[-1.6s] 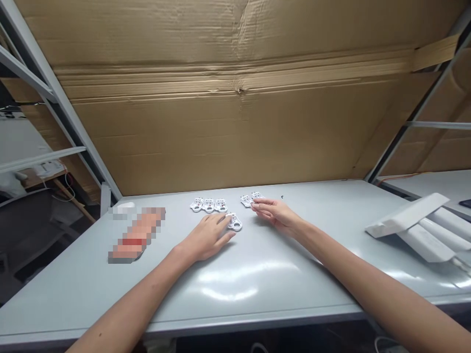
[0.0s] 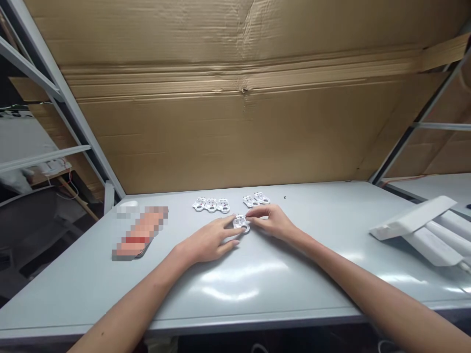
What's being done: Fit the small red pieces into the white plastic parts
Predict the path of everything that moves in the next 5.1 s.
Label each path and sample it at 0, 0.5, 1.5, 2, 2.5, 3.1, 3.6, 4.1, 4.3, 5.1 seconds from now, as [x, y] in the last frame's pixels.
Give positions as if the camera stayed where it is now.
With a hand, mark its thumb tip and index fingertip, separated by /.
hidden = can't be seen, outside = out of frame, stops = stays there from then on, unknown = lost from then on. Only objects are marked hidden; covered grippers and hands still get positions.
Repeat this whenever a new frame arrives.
white plastic ring part: [241, 224] [244, 226] [239, 214] [239, 208] stops
white plastic ring part: [249, 201] [249, 201] [249, 201] [249, 201] [249, 200] [251, 206] [240, 225] stops
small red piece: hidden [279, 209] [279, 209] [279, 209] [279, 209] [279, 209] [279, 209] [278, 208] [275, 206] [257, 204]
left hand: [239, 244]/[248, 233] [240, 246]/[251, 237] [238, 235]/[242, 223] [242, 233]/[242, 217] [239, 227]/[239, 214] [231, 224]/[234, 216] [231, 233]/[232, 213] [237, 237]/[243, 223] stops
right hand: [248, 219]/[244, 221] [247, 222]/[241, 224] [252, 224]/[244, 220] [252, 222]/[244, 213] [250, 223]/[247, 207] [253, 220]/[245, 211] [251, 220]/[241, 205] [281, 213]/[279, 216] [276, 212]/[275, 215] [257, 204]/[253, 204]

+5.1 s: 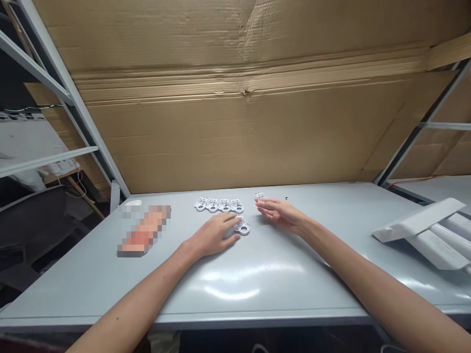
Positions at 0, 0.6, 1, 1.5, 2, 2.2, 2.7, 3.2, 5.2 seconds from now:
white plastic ring part: [242, 227] [248, 228] [239, 225] [242, 227] [242, 227] [242, 228] [238, 224] [252, 208] [248, 203]
white plastic ring part: [260, 196] [260, 196] [260, 196] [260, 196] [260, 196] [260, 196] [260, 196] [260, 196] [264, 205]
left hand: [239, 236]/[246, 222] [243, 244]/[251, 232] [237, 230]/[239, 218] [241, 233]/[241, 219] [240, 234]/[242, 222] [240, 234]/[241, 221] [235, 232]/[237, 219] [234, 229]/[236, 218] [239, 234]/[238, 231]
right hand: [258, 204]/[254, 204] [258, 202]/[255, 205] [258, 201]/[254, 203] [252, 207]/[250, 209] [247, 225]/[241, 228] [250, 226]/[242, 229] [244, 233]/[239, 229] [257, 214]/[252, 213] [266, 209]/[261, 209]

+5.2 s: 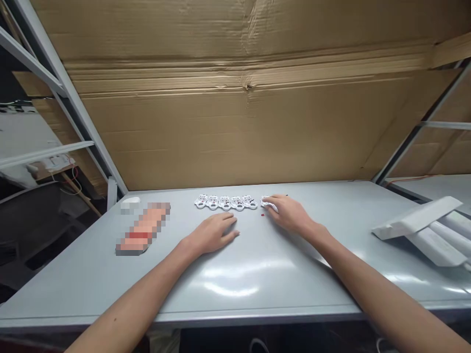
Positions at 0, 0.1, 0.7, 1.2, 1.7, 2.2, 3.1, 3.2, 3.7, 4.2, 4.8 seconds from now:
white plastic ring part: [265, 203] [265, 203] [248, 216] [242, 223] [242, 222] [243, 222] [244, 222] [245, 223] [247, 222] [246, 223] [269, 210]
small red piece: [263, 215] [263, 215] [262, 215] [262, 215] [255, 199] [252, 206] [249, 213] hidden hidden hidden hidden
left hand: [240, 232]/[239, 228] [240, 232]/[239, 229] [237, 229]/[235, 226] [238, 232]/[242, 216] [238, 231]/[243, 219] [237, 231]/[241, 219] [239, 238]/[246, 229] [240, 240]/[247, 230] [242, 237]/[248, 227] [239, 234]/[240, 225] [236, 232]/[241, 226]
right hand: [267, 206]/[262, 207] [266, 205]/[261, 199] [248, 222]/[242, 206] [263, 214]/[264, 217] [255, 202]/[253, 200] [253, 206]/[249, 208] [248, 214]/[248, 216] [247, 217]/[246, 218] [248, 219]/[245, 222] [250, 222]/[242, 216] [271, 217]/[262, 210]

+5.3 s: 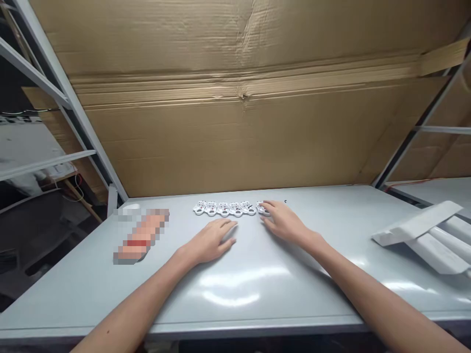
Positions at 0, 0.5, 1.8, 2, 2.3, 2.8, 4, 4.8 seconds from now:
left hand: [235, 239]/[239, 225] [235, 240]/[239, 229] [234, 241]/[239, 230] [232, 234]/[235, 226] [201, 210]/[190, 204] [218, 219]/[213, 208] [216, 215]/[205, 201] [214, 217]/[206, 210]
right hand: [264, 217]/[258, 208] [254, 221]/[256, 208] [249, 230]/[248, 213] [249, 230]/[246, 214] [249, 230]/[247, 215] [247, 231]/[245, 216] [241, 233]/[239, 215] unknown

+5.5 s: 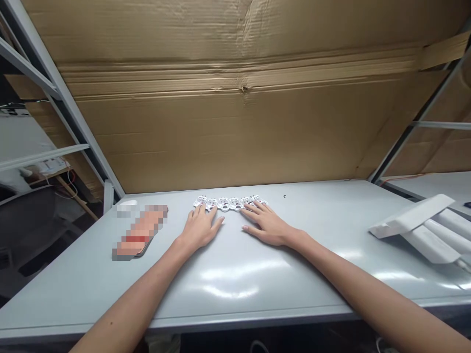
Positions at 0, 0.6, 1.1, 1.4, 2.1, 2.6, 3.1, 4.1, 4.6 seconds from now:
left hand: [222, 216]/[218, 211] [231, 220]/[228, 213] [238, 228]/[236, 213] [237, 229]/[237, 216] [237, 237]/[236, 229] [236, 237]/[237, 229] [237, 235]/[239, 230] [203, 207]/[200, 189] [204, 210]/[202, 195]
right hand: [242, 228]/[239, 210] [244, 224]/[241, 207] [243, 225]/[241, 208] [244, 225]/[241, 207] [243, 237]/[240, 217] stops

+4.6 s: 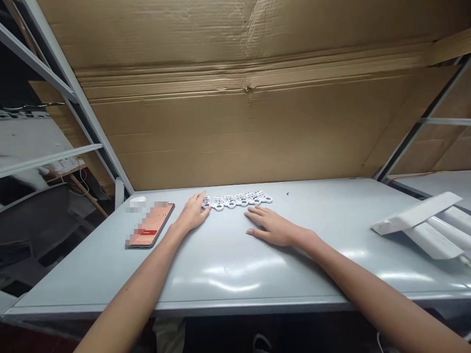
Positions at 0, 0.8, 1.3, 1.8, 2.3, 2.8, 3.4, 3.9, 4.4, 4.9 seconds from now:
white plastic ring part: [207, 201] [232, 217] [237, 223] [242, 224] [241, 224] [241, 224] [240, 224] [240, 224] [238, 223] [218, 206]
left hand: [209, 206]/[207, 192] [241, 224]/[236, 202] [241, 234]/[238, 219] [246, 233]/[242, 221] [245, 233]/[241, 220] [244, 233]/[241, 220] [243, 233]/[242, 217] [243, 233]/[248, 216] [242, 232]/[246, 218] [222, 212]/[226, 198]
right hand: [247, 233]/[242, 215] [248, 225]/[244, 218] [246, 222]/[243, 223] [246, 221]/[240, 225] [247, 216]/[242, 221] [262, 196]/[260, 198] [275, 198]/[274, 187] [268, 199]/[269, 188] [275, 203]/[269, 190] [290, 201]/[281, 190]

